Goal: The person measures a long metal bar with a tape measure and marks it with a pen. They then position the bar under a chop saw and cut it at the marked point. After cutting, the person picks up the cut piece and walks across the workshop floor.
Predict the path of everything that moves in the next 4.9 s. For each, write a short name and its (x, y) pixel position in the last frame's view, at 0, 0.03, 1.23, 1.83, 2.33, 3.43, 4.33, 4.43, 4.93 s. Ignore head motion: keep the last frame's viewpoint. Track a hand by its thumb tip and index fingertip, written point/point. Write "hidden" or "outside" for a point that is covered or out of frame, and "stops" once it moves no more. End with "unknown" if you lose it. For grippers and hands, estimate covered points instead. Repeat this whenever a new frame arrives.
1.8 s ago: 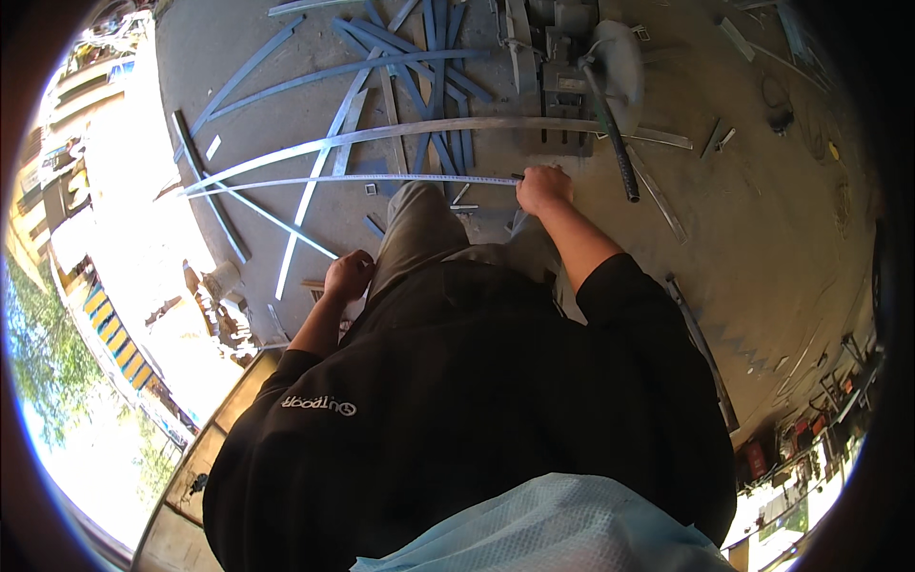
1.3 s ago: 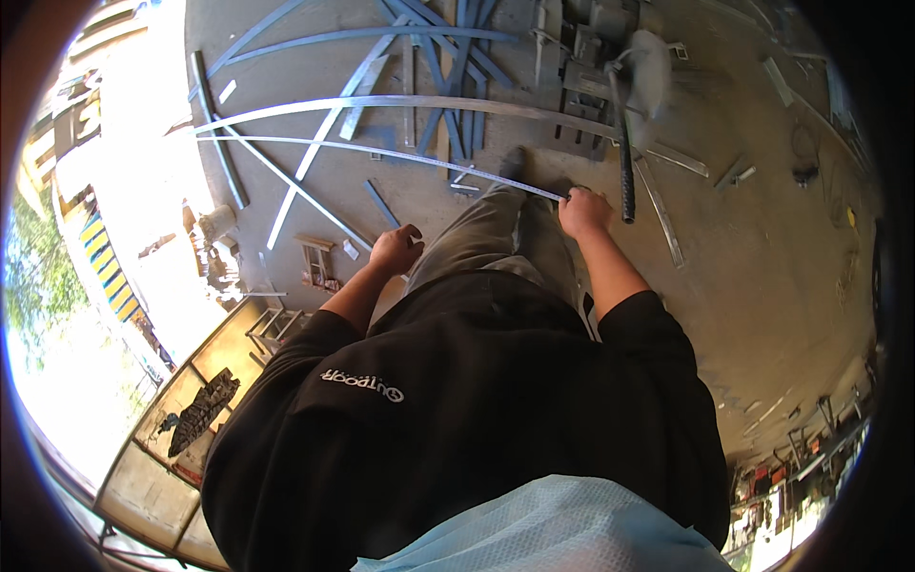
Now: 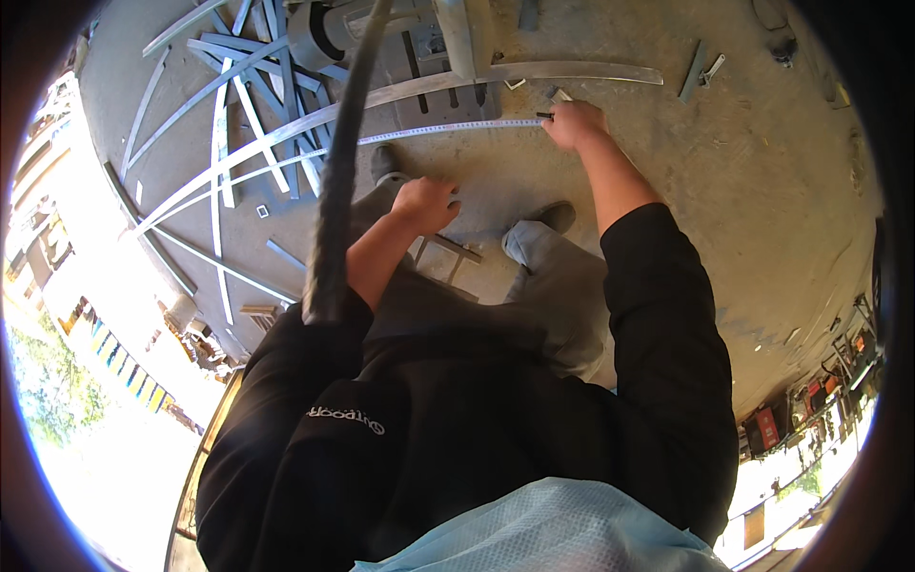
orange tape measure: (550, 122) (550, 118) (572, 72) (608, 73) (621, 72) (618, 84) stops
black marker pen: (545, 114) (545, 111) hidden hidden (621, 65) (637, 61) (617, 62) stops
left hand: (453, 212)/(447, 196) (458, 203)/(452, 187) (514, 117)/(516, 99) (521, 119)/(517, 96) (544, 114)/(547, 93) (593, 115)/(598, 89) (583, 115)/(592, 90) stops
right hand: (545, 126)/(557, 123) (545, 120)/(557, 118) (577, 74)/(582, 73) (606, 71)/(621, 74) (618, 71)/(634, 76) (630, 48)/(618, 58) (606, 63)/(605, 63) stops

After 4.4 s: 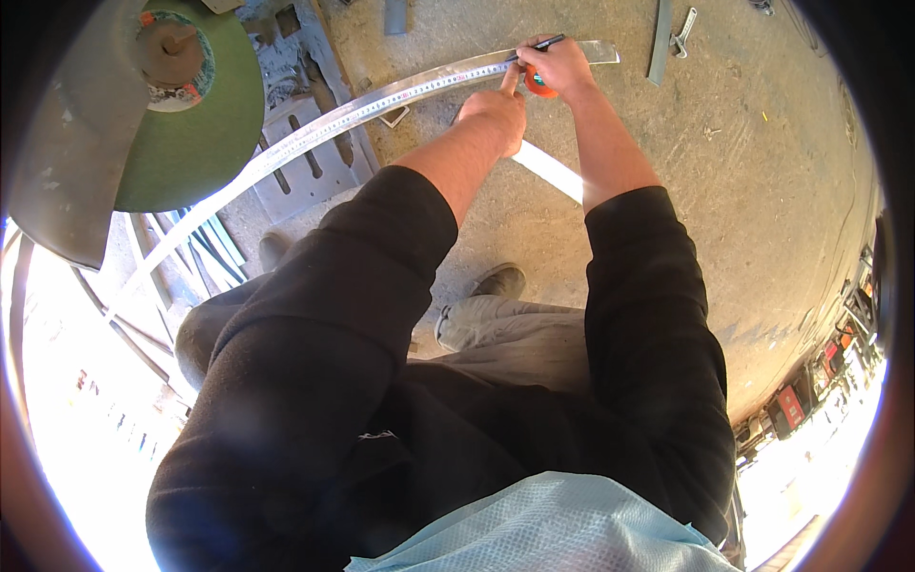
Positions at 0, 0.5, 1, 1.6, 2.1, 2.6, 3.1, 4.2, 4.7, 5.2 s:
black marker pen: (539, 47) (536, 46) (536, 46) (536, 46) (536, 46) (535, 46) (536, 44) (571, 40) (567, 67) (615, 67)
left hand: (496, 139)/(508, 96) (499, 139)/(507, 102) (498, 139)/(505, 105) (502, 144)/(504, 107) (504, 148)/(503, 107) (505, 149)/(502, 113) (503, 150)/(499, 114) (499, 154)/(505, 109) (490, 146)/(504, 110) (489, 147)/(497, 118)
right hand: (522, 51)/(522, 53) (519, 50)/(523, 51) (518, 50)/(522, 51) (518, 50)/(521, 51) (519, 50)/(522, 51) (518, 49)/(519, 50) (519, 50)/(521, 52) (546, 37)/(543, 33) (531, 100)/(552, 52) (574, 84)/(596, 49)

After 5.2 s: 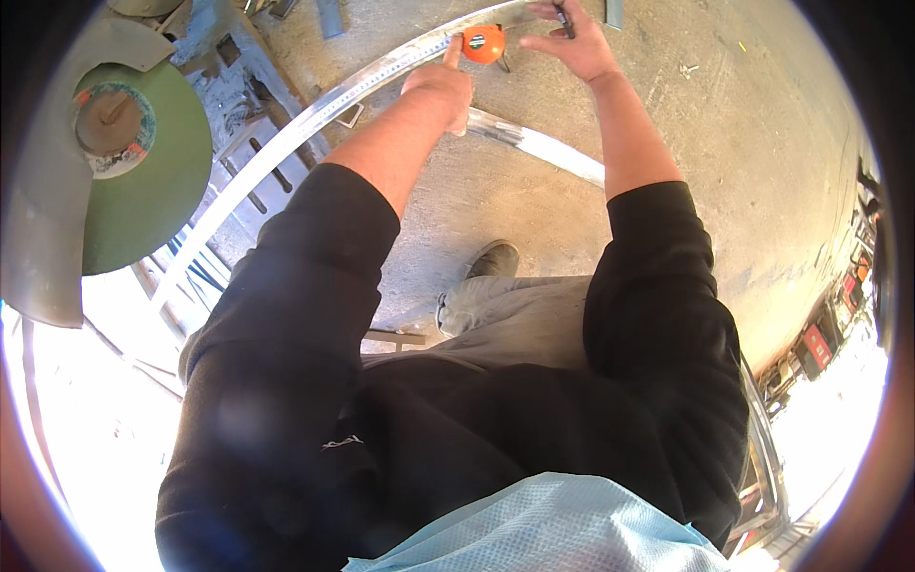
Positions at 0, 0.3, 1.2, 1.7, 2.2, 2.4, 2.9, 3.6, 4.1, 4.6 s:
orange tape measure: (483, 44) (480, 45) (480, 42) (482, 38) (473, 32) (471, 34) (476, 33) (475, 35) (468, 35) (536, 48)
black marker pen: (565, 17) (565, 25) (494, 38) (497, 28) hidden hidden hidden (487, 26) hidden hidden
low metal-frame stool: (395, 340) (395, 340) (395, 340) (395, 340) (395, 340) (395, 340) (367, 341) (374, 329) stops
left hand: (450, 126)/(454, 95) (449, 127)/(451, 96) (446, 128)/(453, 96) (458, 115)/(449, 88) (274, 246)/(265, 225) (207, 310)/(205, 314) (312, 382)/(314, 387) (269, 363)/(268, 366) (239, 337)/(236, 337) (213, 298)/(203, 288)
right hand: (524, 43)/(542, 3) (526, 44)/(546, 4) (475, 58)/(481, 20) (474, 55)/(485, 18) (469, 53)/(481, 23) (468, 53)/(480, 23) (469, 53)/(482, 23) (468, 53)/(484, 23) (462, 43)/(481, 24) (516, 53)/(552, 35)

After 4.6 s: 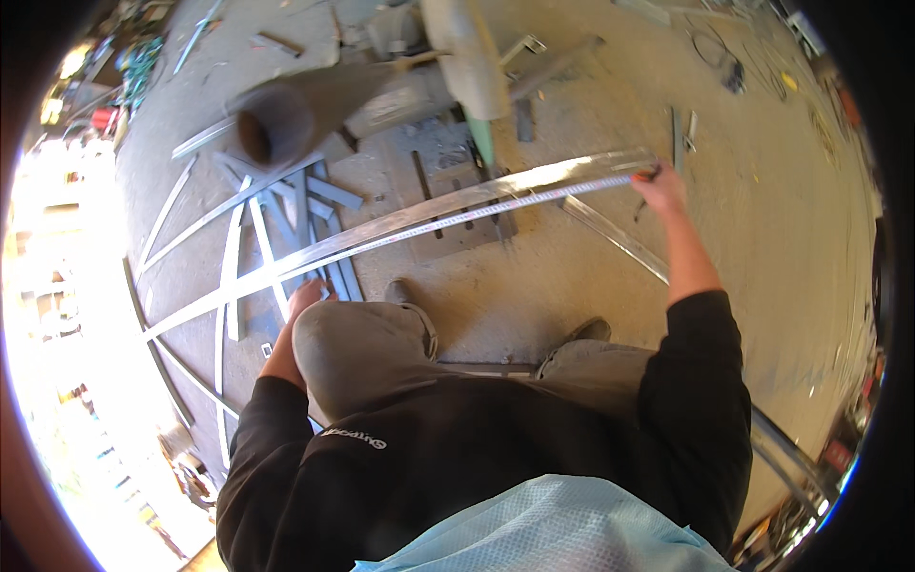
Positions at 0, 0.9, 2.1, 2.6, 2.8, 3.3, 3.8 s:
orange tape measure: (645, 176) (728, 193) (616, 169) (606, 163) (606, 164) (606, 163) (696, 175)
left hand: (334, 297)/(324, 286) (334, 267)/(332, 260) (321, 287)/(310, 266) (317, 294)/(309, 273) (316, 293)/(309, 273) (318, 295)/(309, 276) (332, 285)/(315, 263)
right hand: (636, 177)/(652, 170) (741, 174)/(727, 184) (613, 161)/(621, 157) (597, 162)/(613, 154) (597, 161)/(613, 155) (597, 162)/(615, 153) (709, 168)/(700, 161)

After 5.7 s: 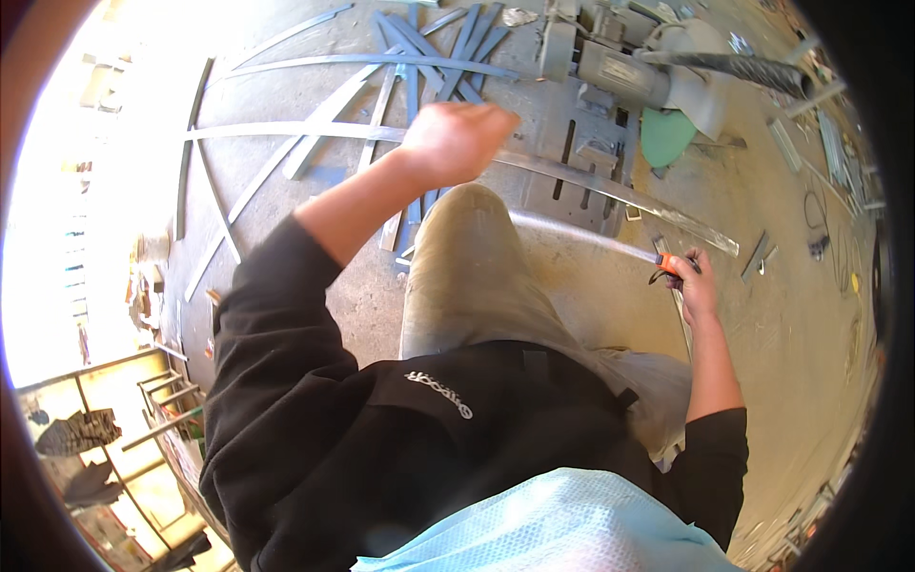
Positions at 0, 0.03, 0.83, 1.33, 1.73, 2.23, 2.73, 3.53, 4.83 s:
black marker pen: (692, 267) (690, 270) hidden hidden (777, 390) (675, 347) (660, 322) (675, 335) (635, 353)
black marker cap: hidden hidden (584, 322) (593, 333) (561, 337) (552, 344) (548, 334) (560, 321) (573, 332)
left hand: (487, 140)/(501, 117) (490, 133)/(503, 107) (590, 299)/(630, 241) (624, 272)/(645, 258) (592, 274)/(617, 255) (590, 293)/(599, 282) (588, 285)/(592, 275) (589, 261)/(589, 258) (555, 346)/(639, 256)
right hand: (676, 259)/(682, 254) (674, 261)/(682, 256) (658, 386)/(658, 396) (694, 375)/(686, 382) (782, 378)/(780, 366) (605, 341)/(668, 317) (616, 304)/(646, 292) (654, 316)/(670, 300) (623, 347)/(623, 342)

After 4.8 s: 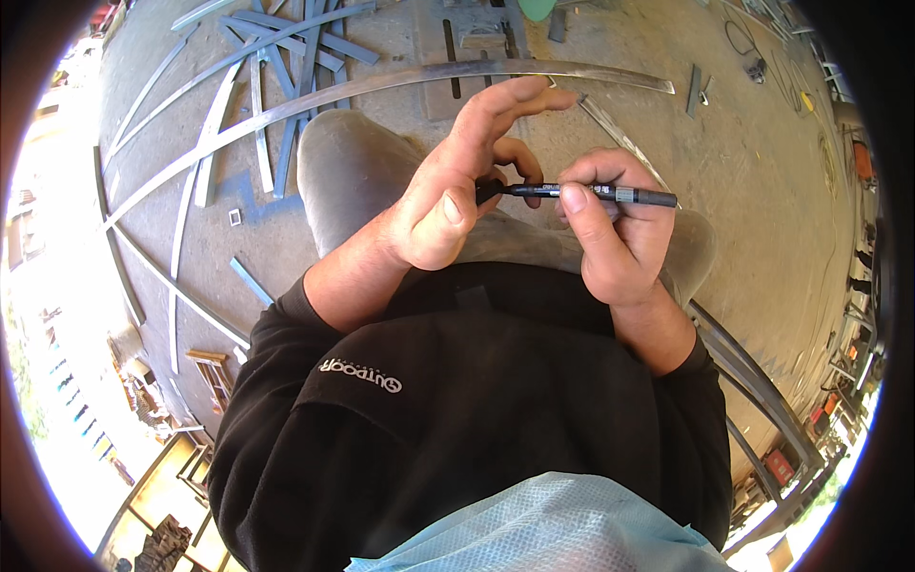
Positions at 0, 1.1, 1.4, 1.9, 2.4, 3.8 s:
black marker pen: (590, 192) (550, 201) (552, 192) (638, 176) (656, 209) (656, 228)
black marker cap: (488, 189) (478, 194) (486, 200) (598, 209) (629, 232) hidden
left hand: (453, 206)/(538, 79) (387, 142)/(492, 68) (424, 209)/(491, 86) (557, 300)/(578, 199) (563, 275)/(569, 224) (550, 230)/(556, 217)
right hand: (571, 190)/(569, 183) (513, 202)/(521, 199) (516, 189)/(521, 196) (640, 160)/(602, 159) (592, 225)/(605, 191) (617, 202)/(623, 203)

